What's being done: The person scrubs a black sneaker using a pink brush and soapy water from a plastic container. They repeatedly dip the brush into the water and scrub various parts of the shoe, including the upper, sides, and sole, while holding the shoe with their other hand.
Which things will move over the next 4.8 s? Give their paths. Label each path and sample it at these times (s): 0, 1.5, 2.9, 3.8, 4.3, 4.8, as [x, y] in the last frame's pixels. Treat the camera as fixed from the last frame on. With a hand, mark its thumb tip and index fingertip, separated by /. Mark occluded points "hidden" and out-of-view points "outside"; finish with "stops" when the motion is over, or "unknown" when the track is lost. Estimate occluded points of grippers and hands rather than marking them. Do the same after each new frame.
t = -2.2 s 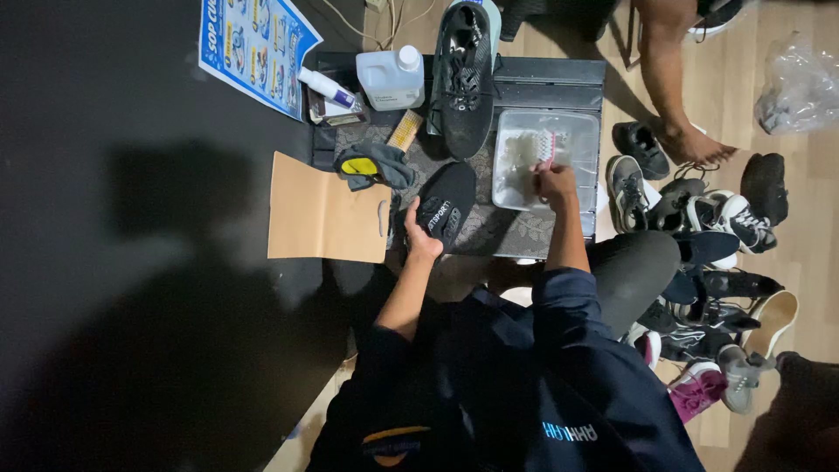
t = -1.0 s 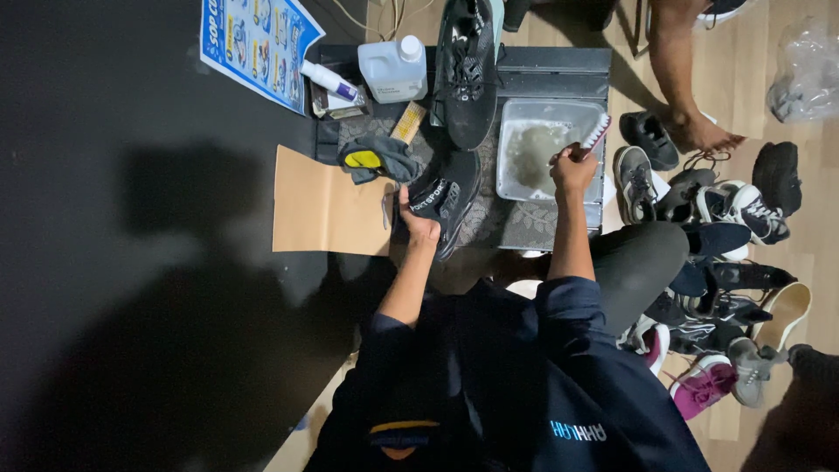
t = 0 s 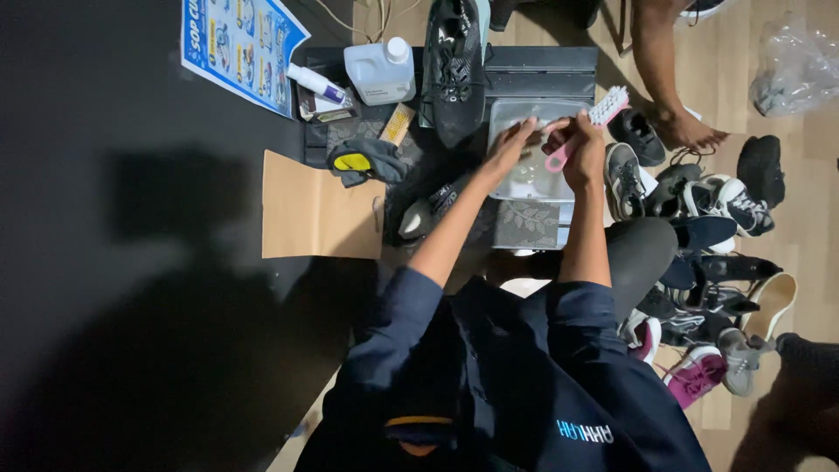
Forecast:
black sneaker with white lettering: [434, 208] [434, 208] [434, 208] [437, 189] stops
pink scrub brush: [589, 127] [589, 120] [522, 143] [567, 136] [533, 151] [535, 154]
left hand: [533, 119]/[537, 122] [536, 143]/[548, 149] [543, 128]/[547, 158] [432, 196]/[430, 205] [435, 213]/[420, 213] [434, 206]/[411, 206]
right hand: [584, 110]/[556, 125] [608, 98]/[576, 72] [512, 133]/[508, 137] [544, 145]/[542, 145] [534, 154]/[541, 159] [533, 158]/[537, 165]

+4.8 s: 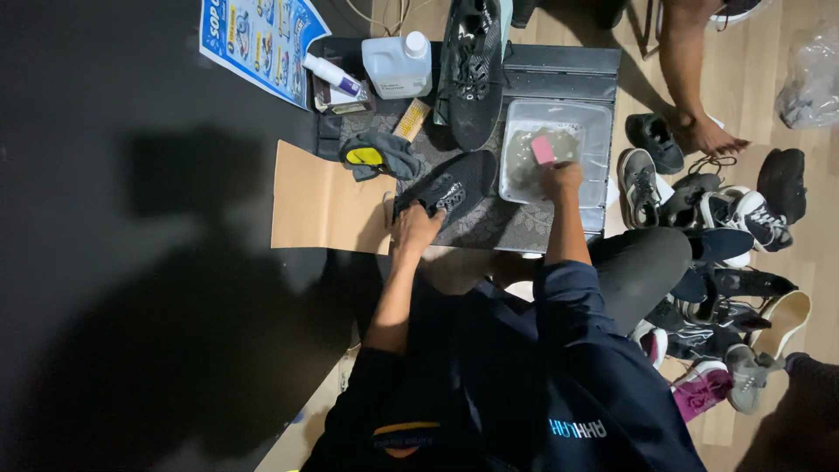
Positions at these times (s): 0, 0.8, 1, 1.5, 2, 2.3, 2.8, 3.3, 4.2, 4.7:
black sneaker with white lettering: [448, 194] [451, 195] [448, 194] [448, 196] [428, 202] [433, 205] stops
pink scrub brush: [547, 159] [545, 154] [551, 146] [564, 141] [504, 188] [470, 208] [451, 219] [481, 188] [481, 184] [458, 203]
left hand: [442, 209]/[418, 207] [442, 207]/[440, 205] [455, 203]/[450, 199] [401, 175]/[432, 170] [432, 182]/[454, 185] [454, 221]/[460, 226] [465, 225]/[467, 226] [448, 227]/[456, 224] [440, 239]/[447, 233] [441, 247]/[442, 248]
right hand: [544, 163]/[548, 170] [546, 160]/[551, 161] [548, 155]/[551, 154] [563, 152]/[564, 145] [505, 199]/[506, 176] [473, 220]/[472, 195] [458, 229]/[452, 206] [481, 199]/[491, 190] [482, 189]/[487, 211] [459, 215]/[461, 217]

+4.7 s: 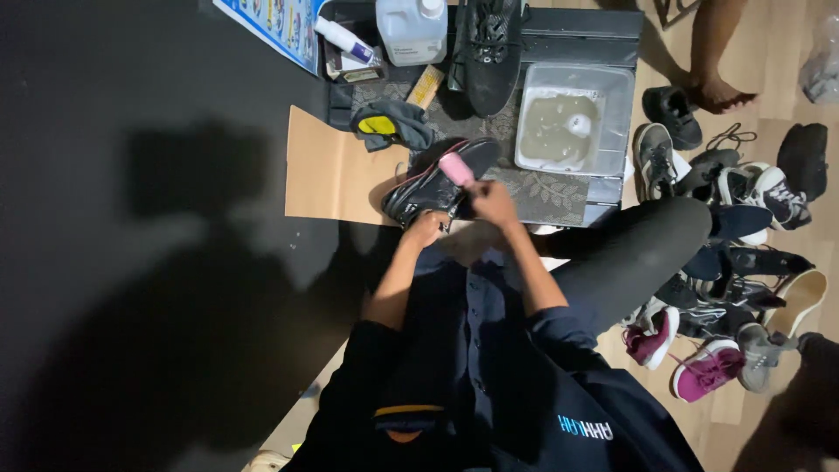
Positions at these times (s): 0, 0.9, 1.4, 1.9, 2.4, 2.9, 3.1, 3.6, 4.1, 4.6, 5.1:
black sneaker with white lettering: [439, 182] [452, 185] [450, 187] [457, 173] [455, 177] [459, 176] [473, 187] [470, 190] [467, 188] [468, 176] [476, 178]
pink scrub brush: [463, 177] [507, 169] [482, 175] [489, 157] [430, 183] [415, 184] [430, 182] [463, 193] [410, 146] [457, 179] [439, 190]
left hand: [445, 225]/[446, 225] [446, 219]/[442, 217] [447, 226]/[447, 225] [463, 183]/[468, 177] [441, 193]/[451, 195] [414, 188]/[426, 198] [426, 189]/[432, 197] [462, 197]/[455, 202] [403, 150]/[398, 156] [454, 187]/[446, 191] [438, 197]/[433, 201]
right hand: [464, 189]/[466, 193] [506, 176]/[511, 187] [484, 184]/[499, 192] [500, 174]/[493, 180] [445, 215]/[445, 216] [454, 217]/[464, 195] [495, 209]/[497, 190] [499, 205]/[505, 198] [498, 206]/[501, 205] [500, 217]/[490, 202] [469, 198]/[492, 199]

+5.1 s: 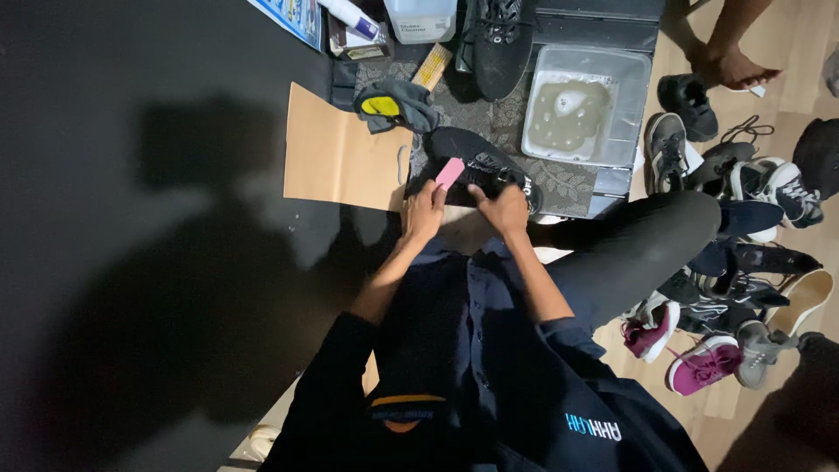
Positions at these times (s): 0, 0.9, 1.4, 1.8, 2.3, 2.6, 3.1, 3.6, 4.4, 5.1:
pink scrub brush: [444, 180] [420, 158] [399, 146] [478, 192] [430, 157] [470, 187] [462, 180] [393, 145] [423, 145] [426, 141]
left hand: [443, 187]/[438, 190] [423, 163]/[420, 166] [402, 152]/[394, 153] [473, 197]/[468, 195] [435, 163]/[425, 170] [465, 193]/[460, 191] [456, 188]/[452, 187] [393, 150]/[392, 153] [428, 156]/[422, 160] [434, 151]/[425, 154]
right hand: [474, 189]/[498, 191] [504, 181]/[499, 182] [502, 179]/[499, 180] [503, 176]/[503, 185] [499, 171]/[504, 186] [501, 169]/[500, 185] [500, 173]/[503, 186] [506, 172]/[502, 181] [501, 175]/[499, 185] [487, 173]/[493, 190]

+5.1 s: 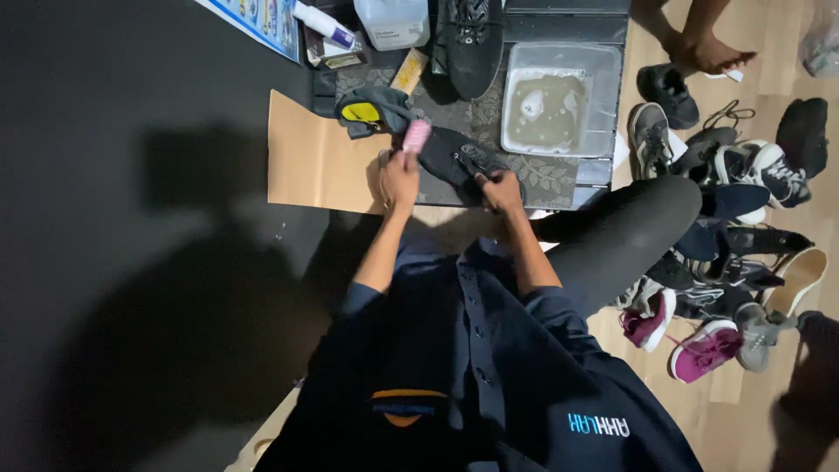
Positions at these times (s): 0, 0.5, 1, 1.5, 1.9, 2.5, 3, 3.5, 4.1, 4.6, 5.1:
pink scrub brush: [413, 144] [417, 143] [460, 184] [431, 159] [377, 127] [397, 120] [511, 101] [554, 110] [555, 126] [553, 119] [556, 109]
left hand: [421, 153]/[413, 157] [411, 147]/[407, 154] [442, 184]/[440, 184] [423, 171]/[421, 167] [377, 140]/[373, 145] [399, 127]/[397, 138] [505, 121]/[501, 110] [539, 109]/[539, 97] [542, 130]/[542, 114] [540, 107]/[534, 107] [552, 142]/[555, 127]
right hand: [476, 172]/[483, 189] [473, 174]/[481, 191] [482, 169]/[481, 180] [484, 168]/[486, 173] [482, 168]/[486, 180] [481, 166]/[483, 178] [482, 179]/[484, 175] [500, 188]/[497, 173] [536, 184]/[531, 190] [567, 122]/[562, 118] [556, 107]/[559, 105]

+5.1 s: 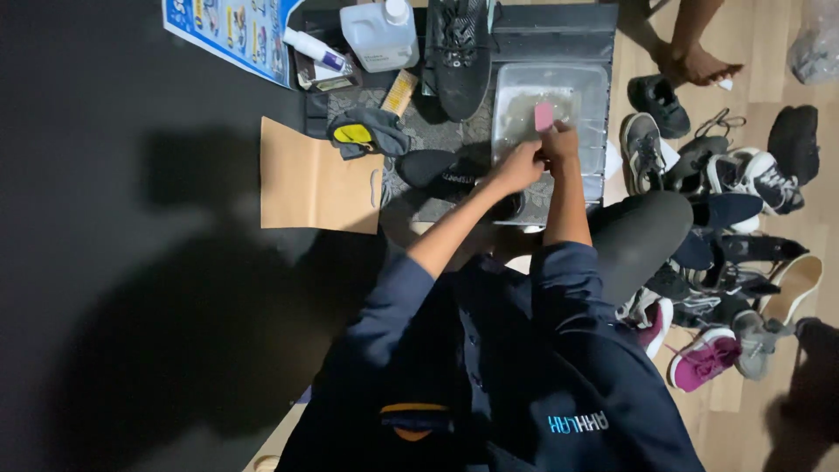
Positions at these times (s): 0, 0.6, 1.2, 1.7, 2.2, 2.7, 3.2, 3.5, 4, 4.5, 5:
black sneaker with white lettering: [458, 180] [458, 180] [433, 175] [430, 170] [433, 180] [428, 191] stops
pink scrub brush: [545, 126] [544, 128] [549, 124] [534, 124] [531, 116] [467, 166] [448, 183] [456, 188] [447, 191] [458, 195] [476, 175]
left hand: [542, 162]/[544, 147] [488, 206]/[494, 211] [427, 207]/[417, 203] [468, 192]/[442, 192] [434, 184]/[430, 180] [418, 195]/[430, 183] [419, 193]/[418, 187] [421, 192]/[421, 186] [409, 184]/[411, 182] [409, 179]/[414, 179] [394, 164]/[408, 172]
right hand: [545, 124]/[549, 121] [543, 123]/[556, 130] [543, 128]/[560, 146] [537, 130]/[542, 133] [539, 136]/[541, 118] [470, 182]/[467, 161] [451, 197]/[452, 194] [457, 195]/[462, 206] [453, 197]/[456, 201] [455, 205]/[461, 211] [467, 187]/[473, 201]

